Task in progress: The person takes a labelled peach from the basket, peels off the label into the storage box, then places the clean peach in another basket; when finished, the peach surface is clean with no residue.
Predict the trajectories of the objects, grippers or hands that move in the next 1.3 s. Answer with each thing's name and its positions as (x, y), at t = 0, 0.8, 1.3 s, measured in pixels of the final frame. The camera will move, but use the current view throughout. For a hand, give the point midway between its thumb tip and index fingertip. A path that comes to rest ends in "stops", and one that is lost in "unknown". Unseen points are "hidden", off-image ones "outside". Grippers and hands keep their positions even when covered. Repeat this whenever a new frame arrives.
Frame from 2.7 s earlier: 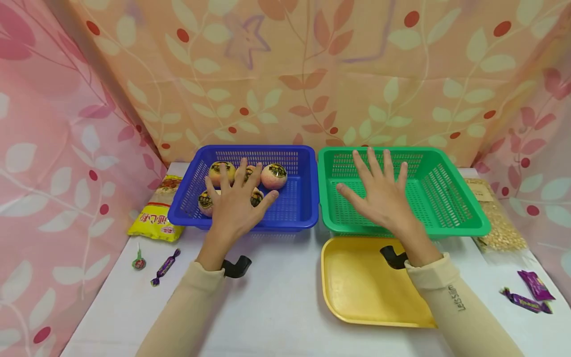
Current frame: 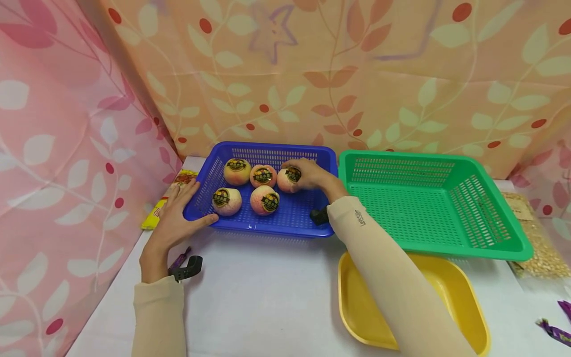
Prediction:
pale yellow-pink peach: (288, 179) (288, 171) (302, 156)
black and gold sticker label: (293, 175) (293, 164) (309, 151)
right hand: (285, 179) (285, 170) (299, 153)

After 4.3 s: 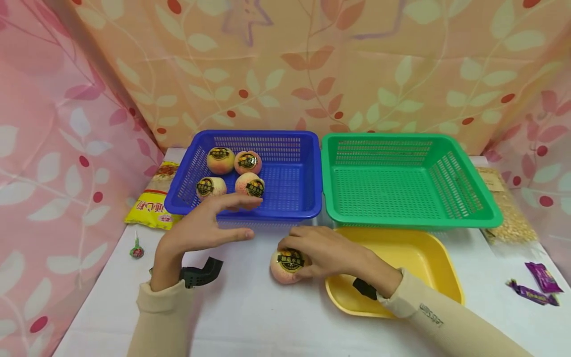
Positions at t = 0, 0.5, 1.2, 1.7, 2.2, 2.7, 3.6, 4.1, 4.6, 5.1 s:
black and gold sticker label: (291, 260) (293, 261) (292, 262) (294, 261) (300, 263) (308, 254) (345, 264) (342, 258) stops
left hand: (255, 220) (271, 248) (289, 271) (293, 265) stops
right hand: (284, 268) (286, 268) (287, 264) (284, 262) (290, 260) (305, 247) (348, 262) (349, 255) (349, 258) (356, 255)

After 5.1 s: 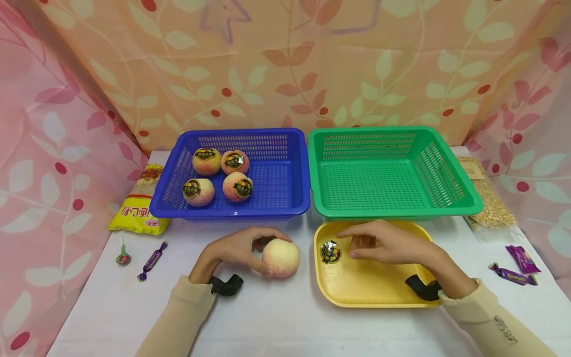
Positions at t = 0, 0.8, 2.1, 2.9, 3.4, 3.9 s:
pale yellow-pink peach: (281, 259) (324, 180) (391, 150) (392, 165) stops
left hand: (281, 262) (321, 181) (391, 149) (392, 163) (394, 155) (397, 141)
right hand: (345, 249) (443, 183) (444, 189) stops

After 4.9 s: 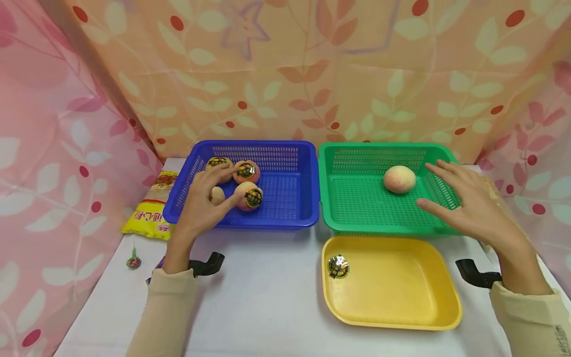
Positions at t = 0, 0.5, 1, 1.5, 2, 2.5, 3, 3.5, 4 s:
cream and pink peach: (248, 196) (248, 196) (248, 196) (248, 196) (248, 196) (248, 196) (248, 196) (251, 199) (263, 200)
black and gold sticker label: (245, 171) (245, 171) (245, 171) (245, 171) (245, 171) (245, 171) (243, 170) (241, 170) (241, 160)
left hand: (238, 182) (199, 185) (193, 194) (189, 196) stops
right hand: (425, 185) (349, 179) (284, 173) (254, 169) (247, 166) (250, 166) (241, 171) (245, 172) (243, 164)

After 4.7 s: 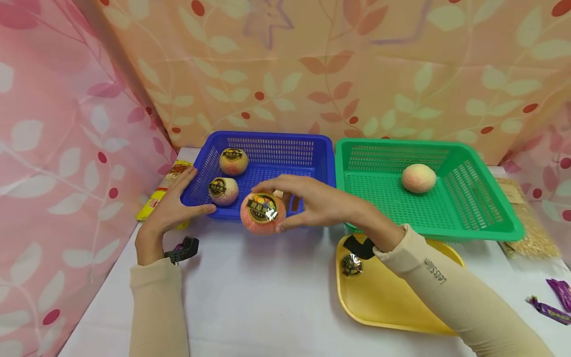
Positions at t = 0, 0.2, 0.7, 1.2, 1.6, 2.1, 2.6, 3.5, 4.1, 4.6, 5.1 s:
reddish-pink peach: (262, 213) (266, 237) (285, 261) (291, 264) (293, 263) (293, 264) (296, 262) stops
black and gold sticker label: (262, 208) (264, 234) (281, 257) (288, 260) (290, 258) (290, 260) (295, 259) (305, 263) (356, 263) (368, 286) (366, 295)
right hand: (263, 213) (265, 239) (282, 259) (290, 262) (292, 263) (294, 265) (292, 260) (298, 257) (351, 253) (365, 281) (364, 291)

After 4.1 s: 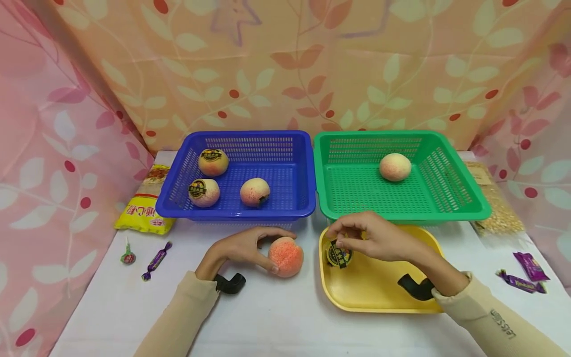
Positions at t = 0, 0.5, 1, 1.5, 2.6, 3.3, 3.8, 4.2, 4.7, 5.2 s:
reddish-pink peach: (285, 257) (286, 257) (285, 257) (285, 257) (310, 231) (375, 150) (370, 161) (371, 165) (359, 170) (359, 170)
black and gold sticker label: (339, 254) (352, 276) (350, 285) (360, 279) stops
left hand: (285, 256) (285, 256) (285, 256) (285, 256) (307, 230) (372, 148) (368, 159) (368, 162) (367, 159) (362, 155)
right hand: (332, 245) (348, 271) (347, 281) (348, 280) (427, 197) (460, 191) unknown

